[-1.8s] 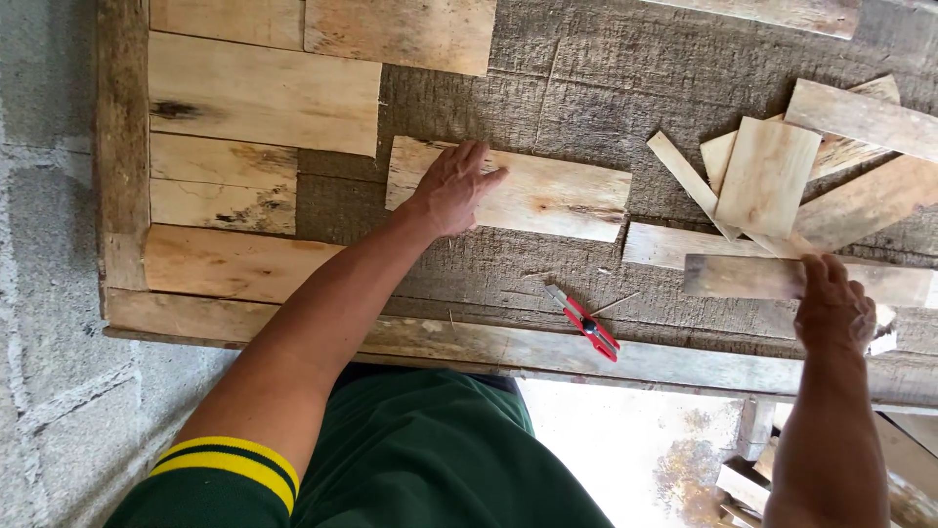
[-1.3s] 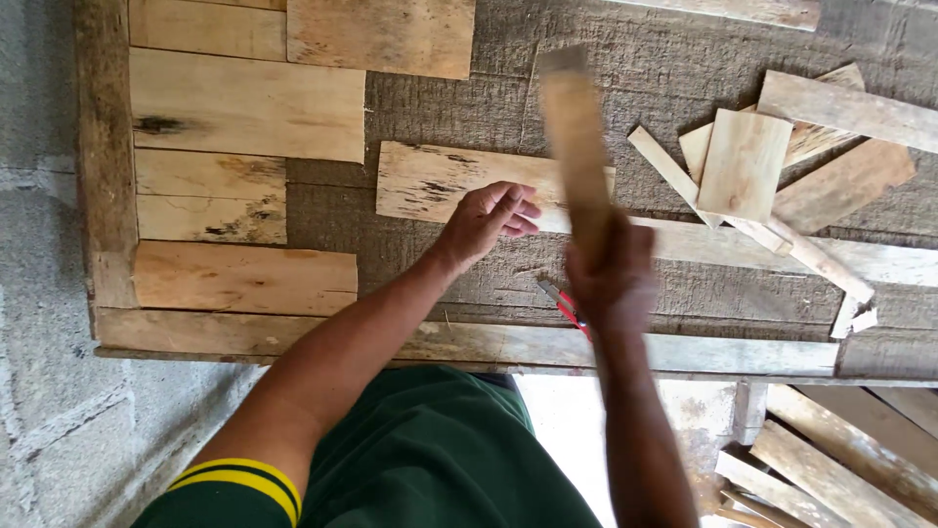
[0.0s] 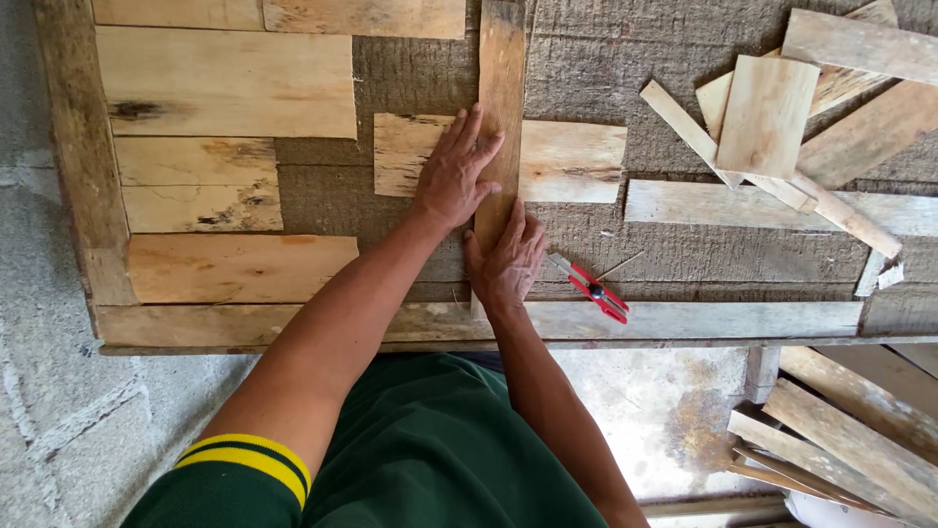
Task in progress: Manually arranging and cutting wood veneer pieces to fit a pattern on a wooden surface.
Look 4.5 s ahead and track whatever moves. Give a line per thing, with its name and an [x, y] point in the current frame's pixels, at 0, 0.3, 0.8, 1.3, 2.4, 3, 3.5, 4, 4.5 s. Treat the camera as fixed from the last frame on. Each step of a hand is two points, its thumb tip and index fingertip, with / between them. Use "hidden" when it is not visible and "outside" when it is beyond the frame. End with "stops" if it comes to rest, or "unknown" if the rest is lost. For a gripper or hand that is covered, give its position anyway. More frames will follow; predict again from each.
red utility knife: [594, 290] [594, 290] [594, 290] [594, 290] [579, 282] [515, 158] [498, 144] [497, 180] [494, 220]
left hand: [500, 194]/[505, 130] [498, 195]/[506, 131] [499, 195]/[508, 130] [498, 193]/[506, 129] [501, 206]/[504, 134] [476, 172]/[491, 130] [476, 186]/[489, 127] stops
right hand: [470, 237]/[524, 200] [468, 239]/[522, 202] [467, 238]/[522, 201] [469, 238]/[520, 205] [582, 293]/[595, 276] [532, 183]/[548, 141] [522, 185]/[531, 140] [524, 227]/[526, 178] [520, 271]/[520, 220]

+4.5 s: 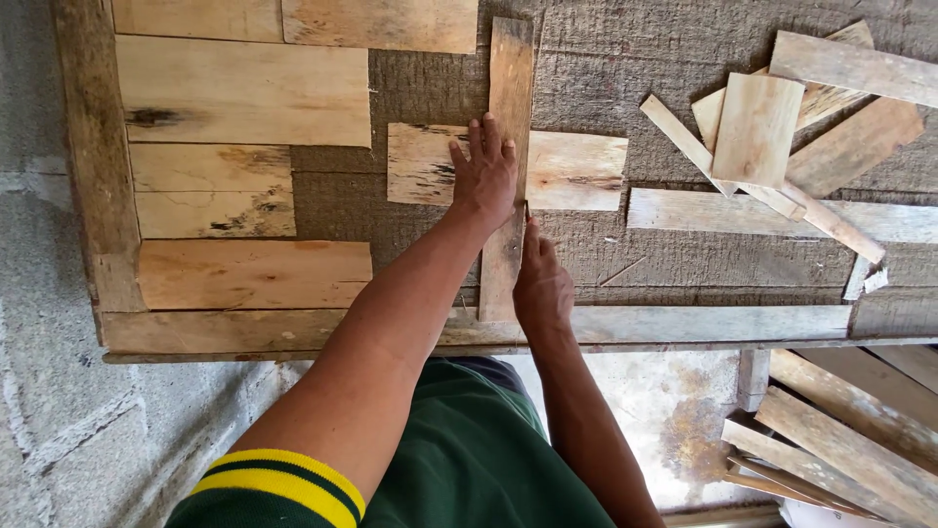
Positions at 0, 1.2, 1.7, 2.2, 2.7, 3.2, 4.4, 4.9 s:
long brown wooden strip: [506, 170] [510, 172] [512, 176] [511, 175] [513, 172] [512, 178] stops
red utility knife: [528, 221] [538, 151] [537, 201] [548, 233] [540, 153] [542, 156] [551, 226] [545, 156]
left hand: [497, 188]/[507, 133] [491, 183]/[508, 135] [494, 194]/[513, 136] [500, 189]/[513, 131] [506, 199]/[513, 134] [500, 192]/[513, 140] [503, 201]/[515, 141] [511, 210]/[516, 139]
right hand: [539, 273]/[538, 222] [543, 187]/[546, 150] [552, 252]/[547, 198] [549, 255]/[555, 222] [534, 189]/[552, 146] [538, 195]/[548, 152] [549, 261]/[559, 219] [538, 195]/[556, 150]

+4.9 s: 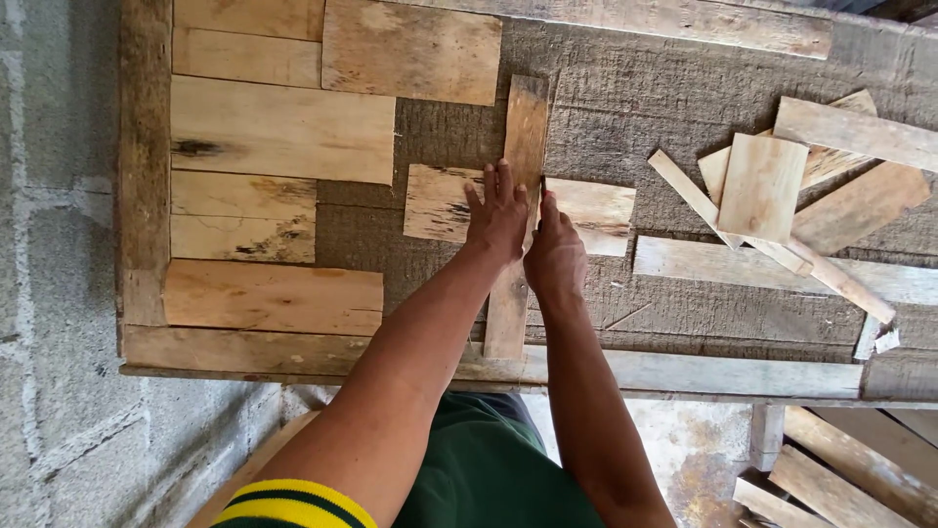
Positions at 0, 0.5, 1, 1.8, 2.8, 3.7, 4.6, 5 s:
red utility knife: [544, 197] [539, 225] [539, 280] [545, 200] [547, 298] [691, 287] [691, 287] [695, 258]
right hand: [536, 232]/[554, 191] [536, 269]/[545, 223] [538, 330]/[542, 280] [539, 235]/[553, 197] [547, 320]/[559, 287] [626, 225]/[632, 225] [638, 229]/[652, 231] [672, 259]/[687, 260]

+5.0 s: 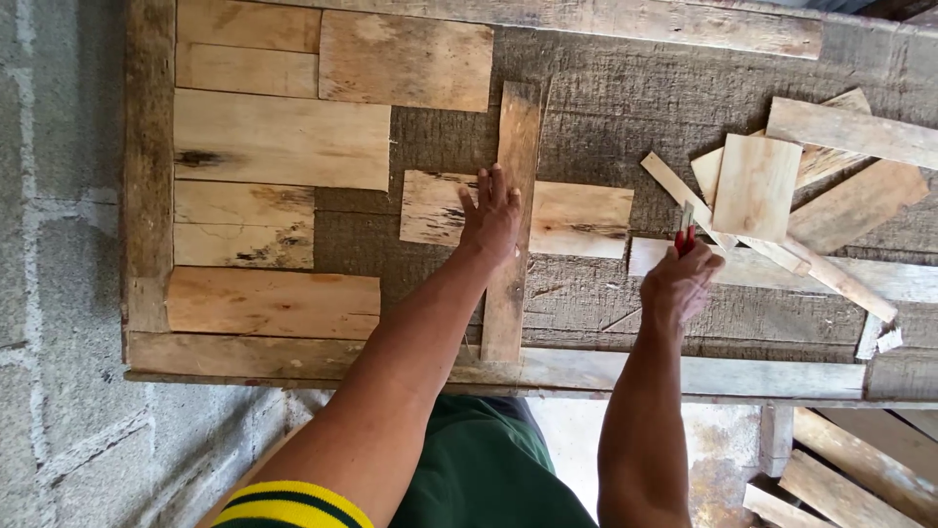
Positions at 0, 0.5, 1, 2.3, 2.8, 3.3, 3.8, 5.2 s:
long brown wooden strip: [511, 221] [514, 220] [513, 216] [515, 224] [515, 220] [516, 223] [516, 218] [620, 187]
red utility knife: [684, 242] [553, 214] [539, 199] [548, 203] [538, 216] [635, 229] [696, 233] [636, 237]
short pale veneer piece with a brown streak: hidden hidden hidden hidden hidden [585, 218] [637, 200] [591, 182]
left hand: [506, 229]/[516, 180] [496, 228]/[515, 178] [511, 249]/[517, 182] [503, 245]/[516, 184] [504, 245]/[515, 180] [503, 223]/[517, 178] [510, 229]/[520, 177] [379, 238]/[373, 212]
right hand: [669, 248]/[684, 250] [548, 221]/[564, 198] [550, 229]/[553, 198] [555, 241]/[562, 198] [555, 253]/[550, 211] [621, 242]/[643, 230] [665, 235]/[687, 237] [581, 266]/[628, 243]

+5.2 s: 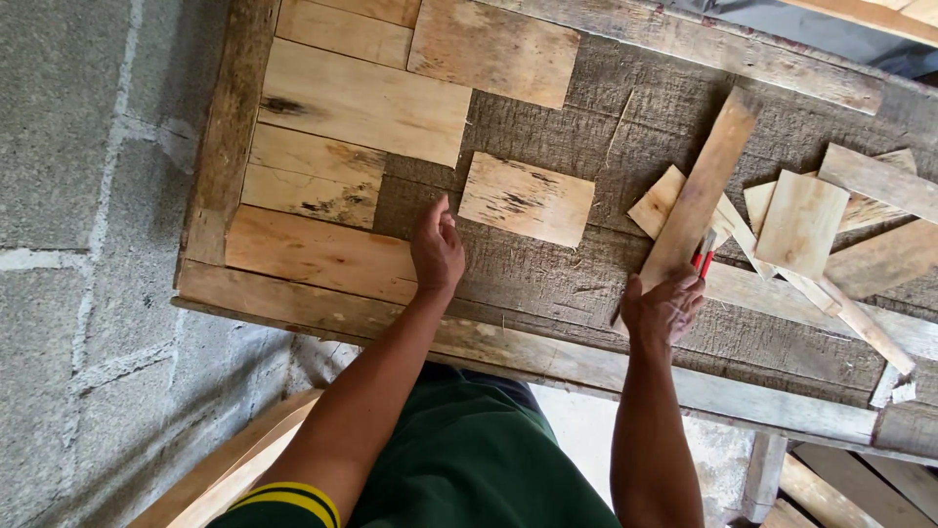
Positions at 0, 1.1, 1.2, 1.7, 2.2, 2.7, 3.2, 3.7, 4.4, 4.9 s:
red utility knife: [702, 263] [685, 281] stops
pale veneer piece with black speckles: [526, 199] [473, 209] [463, 207] [467, 218] [454, 178] [475, 199] [458, 195] stops
left hand: [445, 222]/[444, 196] [402, 211]/[404, 199] [391, 207]/[393, 194] [400, 195]/[376, 151] [421, 204]/[418, 192] [395, 214]/[383, 202] [368, 196]/[385, 174] [378, 200]/[389, 179] [371, 203]/[390, 174] [382, 206]/[389, 183]
right hand: [632, 283]/[683, 268] [535, 225]/[540, 221] [525, 225]/[530, 222] [531, 196]/[526, 184] [541, 201]/[556, 189] [523, 225]/[529, 218] [512, 213]/[520, 208] [509, 213]/[516, 209] [503, 220]/[517, 209] [502, 222]/[518, 208]

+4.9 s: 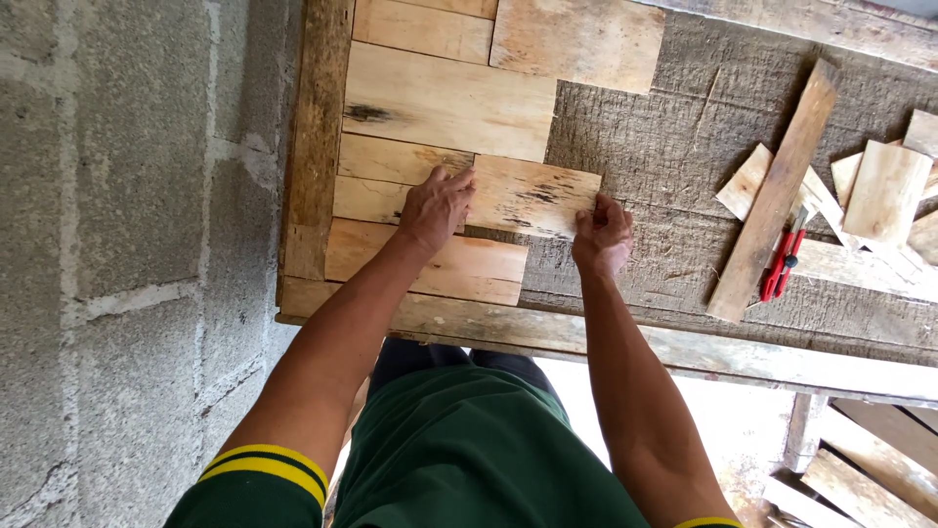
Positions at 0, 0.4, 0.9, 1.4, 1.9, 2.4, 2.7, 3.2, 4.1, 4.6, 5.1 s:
orange-toned veneer piece: [425, 263] [425, 263] [425, 263] [425, 263] [425, 263] [440, 264] [442, 266] [445, 266] [487, 285] [672, 312] [661, 280]
left hand: [465, 210]/[471, 186] [464, 210]/[471, 191] [465, 210]/[471, 189] [460, 203]/[471, 190] [442, 259]/[423, 217] [442, 272]/[416, 228] [444, 272]/[418, 227] [425, 268]/[407, 230] [391, 265]/[393, 245] [634, 236]/[638, 212] [628, 243]/[640, 226]
right hand: [582, 214]/[598, 199] [587, 212]/[598, 200] [588, 211]/[598, 195] [601, 226]/[619, 210] [542, 283]/[551, 263] [533, 279]/[545, 258] [533, 279]/[545, 263] [533, 275]/[556, 254] [550, 273]/[551, 260] [662, 281]/[659, 267] [660, 245]/[669, 240]

